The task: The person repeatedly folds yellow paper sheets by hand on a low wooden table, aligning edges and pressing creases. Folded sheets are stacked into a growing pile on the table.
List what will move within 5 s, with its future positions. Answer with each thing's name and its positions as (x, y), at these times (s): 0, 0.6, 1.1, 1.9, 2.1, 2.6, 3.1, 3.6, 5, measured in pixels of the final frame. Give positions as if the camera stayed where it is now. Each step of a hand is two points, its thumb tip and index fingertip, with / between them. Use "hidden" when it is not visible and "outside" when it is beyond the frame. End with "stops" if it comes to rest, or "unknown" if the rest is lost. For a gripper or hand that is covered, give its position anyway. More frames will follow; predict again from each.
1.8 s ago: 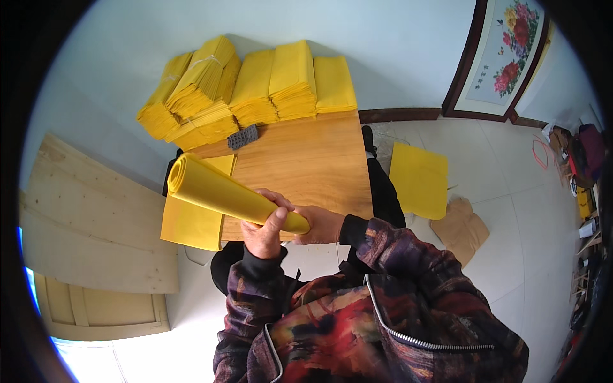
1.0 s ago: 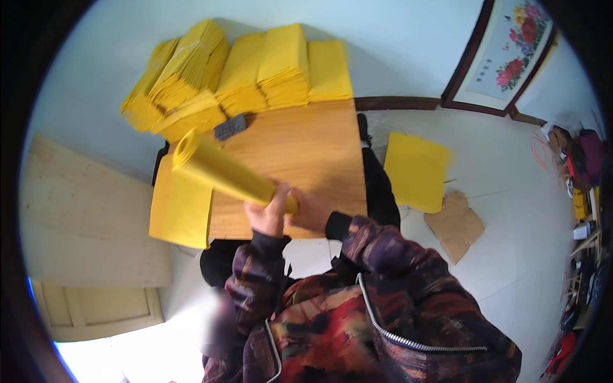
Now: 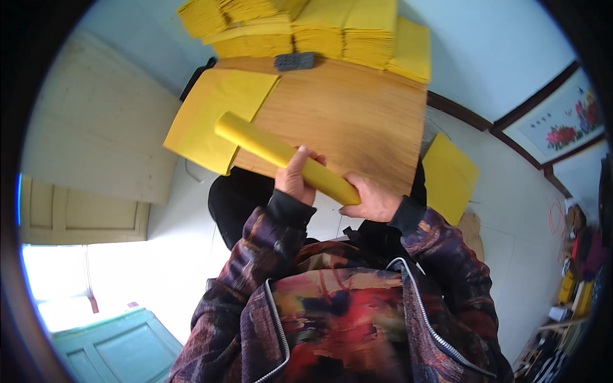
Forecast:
yellow paper sheets: (285, 159) (295, 167) (304, 159) (341, 133) (343, 137) (342, 137) (342, 132) (350, 128) (347, 141)
left hand: (301, 147)/(304, 149) (291, 174)/(294, 145) (304, 159)/(305, 147) (321, 191)/(328, 183) (321, 205)/(322, 199) (326, 208)/(332, 191) (335, 214)/(335, 181) (319, 190)/(312, 156) (258, 181)/(285, 151)
right hand: (340, 213)/(343, 187) (347, 216)/(339, 204) (340, 186)/(348, 176) (381, 117)/(381, 114) (382, 101)/(380, 96) (384, 83)/(380, 78) (383, 88)/(381, 78) (362, 162)/(363, 143) (401, 194)/(398, 180)

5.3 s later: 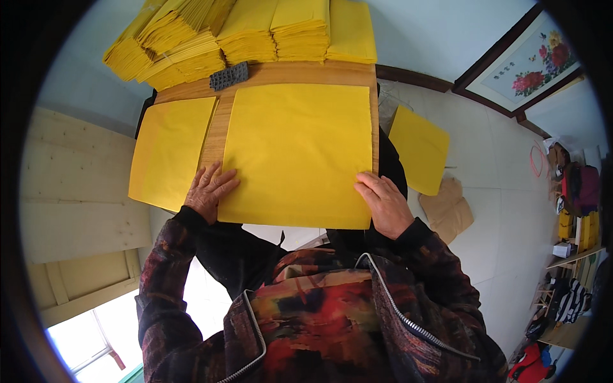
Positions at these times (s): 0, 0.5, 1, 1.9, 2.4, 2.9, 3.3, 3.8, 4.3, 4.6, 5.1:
yellow paper sheets: (299, 155) (297, 156) (300, 140) (298, 137) stops
left hand: (221, 200)/(236, 180) (226, 202)/(235, 187) (229, 162)/(223, 164) (234, 156)/(225, 162) (235, 154)/(222, 160) (232, 154)/(223, 158) (237, 154)/(225, 159) (234, 154)/(223, 155) (232, 153)/(221, 154) (233, 153)/(222, 150) (234, 151)/(222, 146)
right hand: (372, 201)/(360, 185) (378, 212)/(363, 192) (371, 176)/(373, 176) (372, 161)/(376, 155) (371, 159)/(374, 158) (371, 159)/(373, 159) (373, 157)/(374, 158) (371, 157)/(372, 157) (369, 156)/(371, 156) (363, 158)/(370, 154) (361, 159)/(369, 139)

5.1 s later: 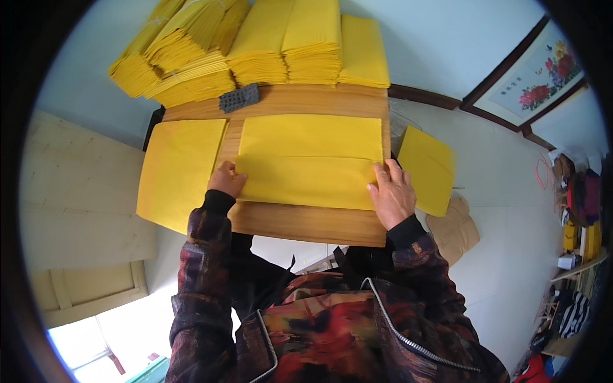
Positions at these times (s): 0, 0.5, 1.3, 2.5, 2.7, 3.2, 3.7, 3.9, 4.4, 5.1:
yellow paper sheets: (309, 160) (310, 162) (309, 162) (310, 160) (308, 156) (310, 159) (309, 162) (310, 162) (312, 175) (317, 174)
left hand: (244, 175)/(232, 168) (242, 176)/(231, 166) (275, 197)/(257, 171) (289, 191)/(271, 165) (338, 194)/(328, 163) (263, 190)/(245, 167) (265, 201)/(243, 180) (268, 204)/(245, 183) (267, 233)/(267, 219) (331, 217)/(331, 194)
right hand: (372, 188)/(380, 167) (362, 191)/(381, 164) (360, 193)/(380, 164) (350, 203)/(368, 165) (352, 202)/(369, 165) (347, 202)/(364, 166) (343, 204)/(355, 167) (379, 189)/(395, 163) (367, 194)/(367, 178) (373, 197)/(373, 174)

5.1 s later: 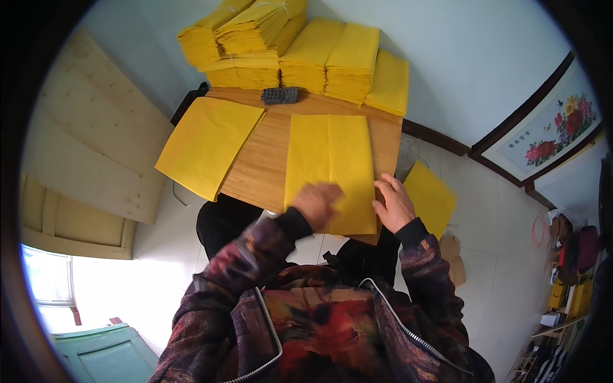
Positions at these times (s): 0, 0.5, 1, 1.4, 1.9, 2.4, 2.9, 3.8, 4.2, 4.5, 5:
yellow paper sheets: (330, 172) (322, 180) (327, 187) stops
left hand: (334, 213)/(338, 192) (311, 204)/(305, 185) (271, 222)/(278, 185) (267, 215)/(271, 188) (264, 166)/(262, 150) (267, 168)/(268, 153) (267, 168)/(269, 154) (292, 159)/(288, 137) stops
right hand: (374, 202)/(378, 183) (380, 195)/(374, 182) (371, 228)/(378, 202) (395, 214)/(402, 198) (382, 198)/(393, 185) (380, 203)/(388, 188) (349, 186)/(349, 167) (350, 192)/(355, 165) (369, 185)/(385, 162) (320, 179)/(339, 153) (386, 199)/(400, 179)

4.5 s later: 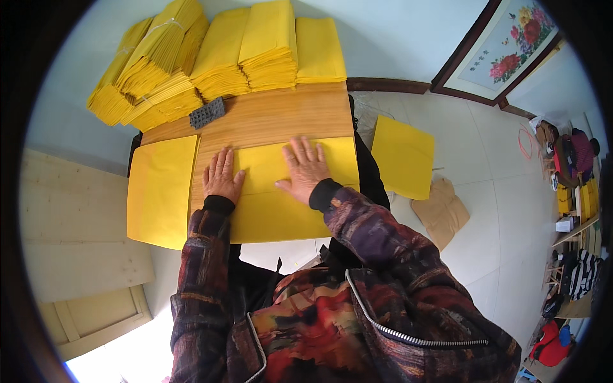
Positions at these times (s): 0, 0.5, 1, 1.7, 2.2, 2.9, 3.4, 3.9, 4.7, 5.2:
left hand: (240, 173)/(229, 150) (244, 173)/(229, 152) (223, 218)/(219, 198) (226, 211)/(220, 191) (226, 210)/(220, 193) (227, 210)/(220, 193) (229, 211)/(220, 193) (225, 212)/(218, 194) (242, 179)/(221, 161) unknown
right hand: (280, 183)/(290, 147) (357, 177)/(364, 150) (373, 195)/(357, 182) (355, 161)/(361, 165) (353, 161)/(359, 163) (354, 164)/(351, 155) (338, 163)/(340, 149) (325, 181)/(327, 143) (328, 183)/(331, 144) (263, 183)/(268, 151)

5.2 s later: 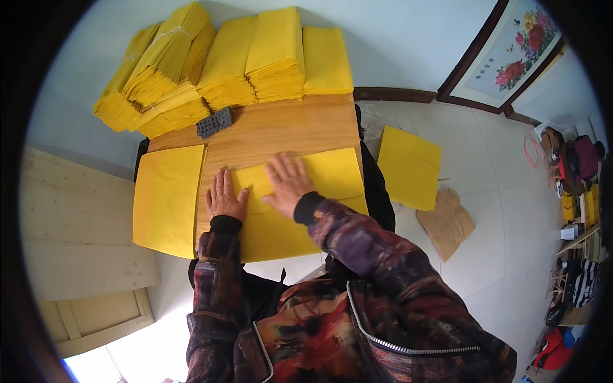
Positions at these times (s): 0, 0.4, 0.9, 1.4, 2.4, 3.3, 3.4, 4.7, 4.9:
right hand: (269, 195)/(275, 162) (377, 181)/(385, 159) (377, 213)/(358, 200) (374, 212)/(360, 201) (374, 215)/(362, 208) (360, 182)/(368, 188) (360, 182)/(368, 188) (365, 185)/(371, 190) (366, 186)/(374, 191)

